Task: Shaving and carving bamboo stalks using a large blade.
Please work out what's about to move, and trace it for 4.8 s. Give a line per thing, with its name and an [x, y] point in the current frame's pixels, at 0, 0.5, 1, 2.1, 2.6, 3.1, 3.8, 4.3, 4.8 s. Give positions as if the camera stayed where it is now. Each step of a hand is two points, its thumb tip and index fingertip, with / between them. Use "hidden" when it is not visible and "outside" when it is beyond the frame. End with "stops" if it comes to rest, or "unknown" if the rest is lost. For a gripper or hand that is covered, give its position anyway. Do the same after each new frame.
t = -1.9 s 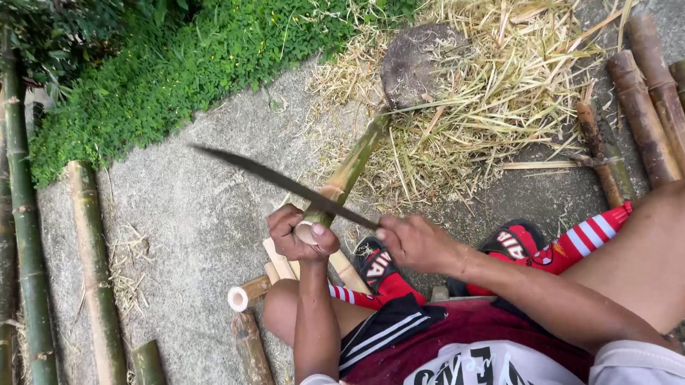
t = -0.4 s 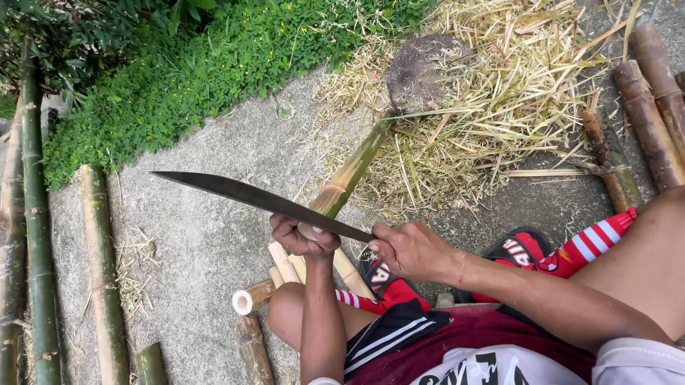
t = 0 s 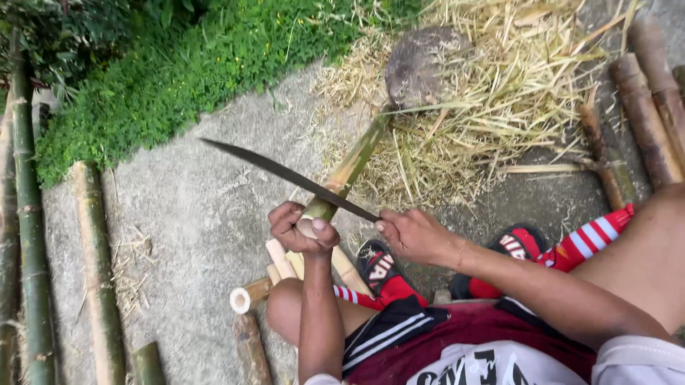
machete: [308, 184] [287, 195] [318, 167] [278, 181] [307, 172] [282, 187] [318, 171] [276, 200] [309, 175]
left hand: [320, 217]/[296, 214] [328, 216]/[303, 211] [321, 202]/[297, 199] [307, 211]/[291, 209] [301, 215]/[289, 213] [300, 208]/[289, 208] [297, 210]/[283, 209] [312, 218]/[296, 215] [303, 208]/[291, 205]
right hand: [379, 223]/[384, 223] [379, 228]/[388, 228] [381, 205]/[389, 209] [371, 234]/[376, 234] [377, 214]/[384, 219] [370, 228]/[378, 227] [381, 205]/[390, 206] [377, 237]/[384, 233] [382, 213]/[388, 217]

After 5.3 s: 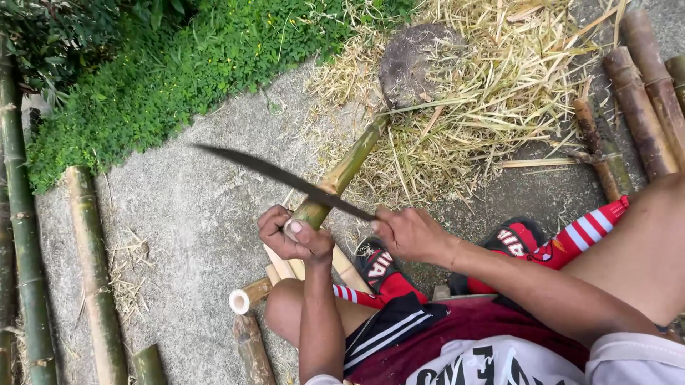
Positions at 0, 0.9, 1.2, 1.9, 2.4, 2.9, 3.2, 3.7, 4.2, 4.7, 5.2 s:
machete: [305, 187] [371, 145] [273, 198] [292, 190] [293, 192] [306, 182] [328, 164] [340, 159] [272, 209] [308, 181] [334, 154]
short green bamboo stalk: [339, 176] [324, 165] [336, 176] [338, 176] [332, 179] [333, 187] [328, 182] [332, 177] [333, 183] [331, 181] [327, 180]
left hand: [298, 223]/[288, 221] [273, 213]/[270, 201] [299, 215]/[284, 212] [299, 224]/[287, 218] [293, 225]/[284, 221] [295, 226]/[283, 221] [287, 219]/[279, 216] [291, 220]/[279, 217] [294, 225]/[283, 225] [287, 220]/[278, 220] [281, 220]/[271, 220]
right hand: [372, 232]/[380, 227] [411, 182]/[416, 200] [365, 237]/[374, 238] [367, 235]/[375, 232] [373, 228]/[380, 226] [371, 218]/[381, 222] [381, 204]/[385, 207] [396, 206]/[400, 215] [363, 241]/[370, 238] [375, 212]/[380, 214] [377, 192]/[384, 201]

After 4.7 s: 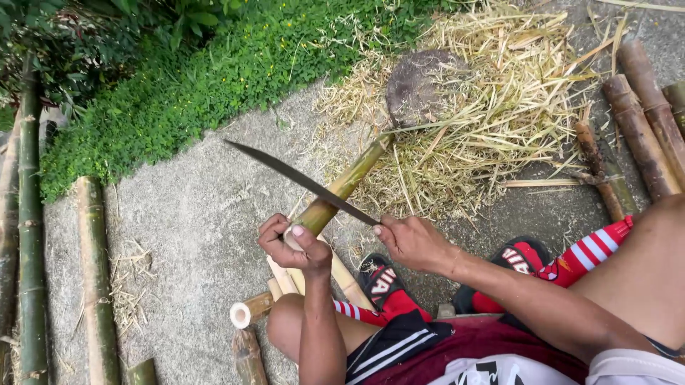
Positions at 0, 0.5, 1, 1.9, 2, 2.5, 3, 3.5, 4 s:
machete: [317, 189] [342, 165] [376, 156] [298, 196] [271, 221] [306, 198] [311, 189] [326, 184] [321, 191]
short green bamboo stalk: [340, 189] [336, 188] [330, 178] [345, 202] [345, 202] [340, 197] [346, 188] [340, 192] [345, 192]
left hand: [296, 225]/[287, 225] [290, 225]/[280, 225] [280, 218]/[278, 209] [302, 238]/[288, 234] [303, 242]/[289, 239] [290, 235]/[279, 234] [302, 235]/[289, 231] [293, 232]/[282, 229] [301, 234]/[286, 229]
right hand: [382, 222]/[386, 224] [384, 202]/[389, 212] [408, 197]/[415, 217] [369, 241]/[380, 247] [365, 255]/[374, 257] [374, 240]/[385, 241] [373, 242]/[382, 238] [387, 224]/[395, 230] [390, 234]/[390, 236]

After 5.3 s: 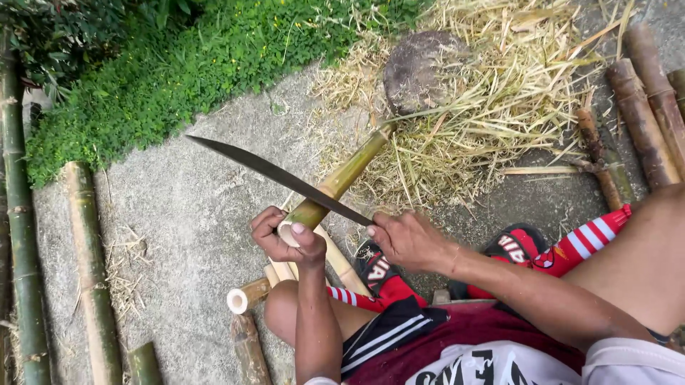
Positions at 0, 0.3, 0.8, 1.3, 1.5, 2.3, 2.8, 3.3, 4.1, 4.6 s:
machete: [299, 186] [290, 200] [366, 146] [259, 199] [264, 196] [278, 196] [281, 197] [294, 187] [377, 158] [266, 205]
left hand: [296, 226]/[282, 223] [287, 223]/[276, 221] [278, 213]/[265, 210] [294, 224]/[280, 221] [287, 217]/[278, 219] [298, 223]/[287, 222] [297, 226]/[284, 221] [288, 220]/[278, 221] [278, 211]/[275, 211] [299, 224]/[288, 220]
right hand: [374, 224]/[383, 227] [369, 226]/[378, 226] [399, 181]/[406, 193] [357, 245]/[364, 242] [352, 243]/[361, 240] [364, 244]/[372, 243] [366, 234]/[376, 236] [364, 238]/[376, 238] [408, 199]/[411, 217] [358, 246]/[367, 242]

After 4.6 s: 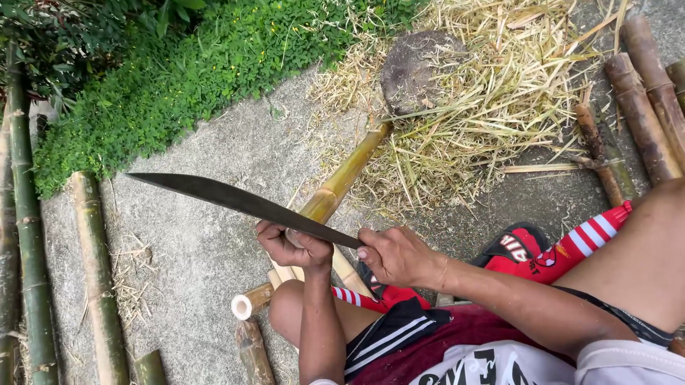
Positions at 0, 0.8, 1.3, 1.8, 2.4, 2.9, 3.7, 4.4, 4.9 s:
machete: [265, 210] [286, 199] [324, 185] [401, 158] [278, 214] [323, 174] [356, 174] [297, 205] [318, 183]
left hand: [298, 227]/[288, 224] [298, 227]/[292, 226] [290, 225]/[281, 225] [287, 230]/[282, 229] [318, 240]/[298, 235] [314, 230]/[299, 230] [300, 215]/[283, 217] [311, 227]/[301, 229] [311, 225]/[301, 226]
right hand: [357, 248]/[366, 244] [369, 242]/[377, 242] [382, 228]/[389, 230] [428, 205]/[433, 226] [367, 252]/[376, 251] [378, 225]/[384, 229] [401, 224]/[401, 247] [394, 255]/[380, 230] [400, 233]/[388, 214]

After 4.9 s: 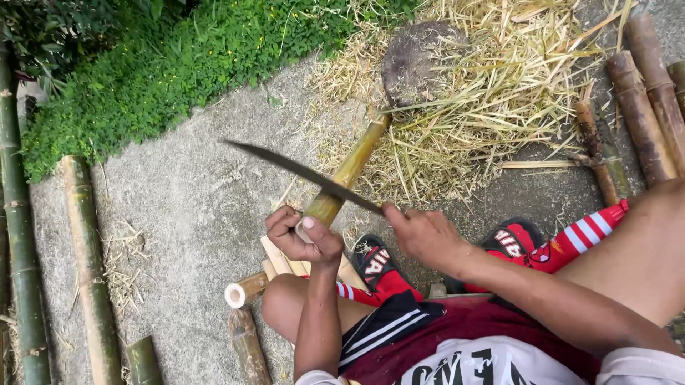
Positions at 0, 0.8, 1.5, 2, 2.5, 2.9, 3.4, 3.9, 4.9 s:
machete: [317, 179] [302, 198] [313, 203] [322, 196] [307, 198] [307, 210] [322, 203] [331, 188] [305, 222]
short green bamboo stalk: [346, 175] [337, 180] [323, 182] [322, 179] [328, 183] [331, 185] [334, 191] [332, 186] [330, 182]
left hand: [310, 221]/[299, 221] [303, 211]/[281, 179] [287, 214]/[263, 171] [285, 211]/[258, 166] [291, 218]/[284, 218] [295, 221]/[289, 225] [296, 222]/[292, 225] [293, 223]/[289, 223] [284, 217]/[287, 222]
right hand: [399, 231]/[387, 211] [362, 226]/[360, 189] [368, 233]/[369, 201] [373, 228]/[378, 197] [380, 244]/[371, 222] [386, 251]/[377, 230] [393, 242]/[390, 224] [398, 228]/[398, 214] [388, 252]/[380, 229]

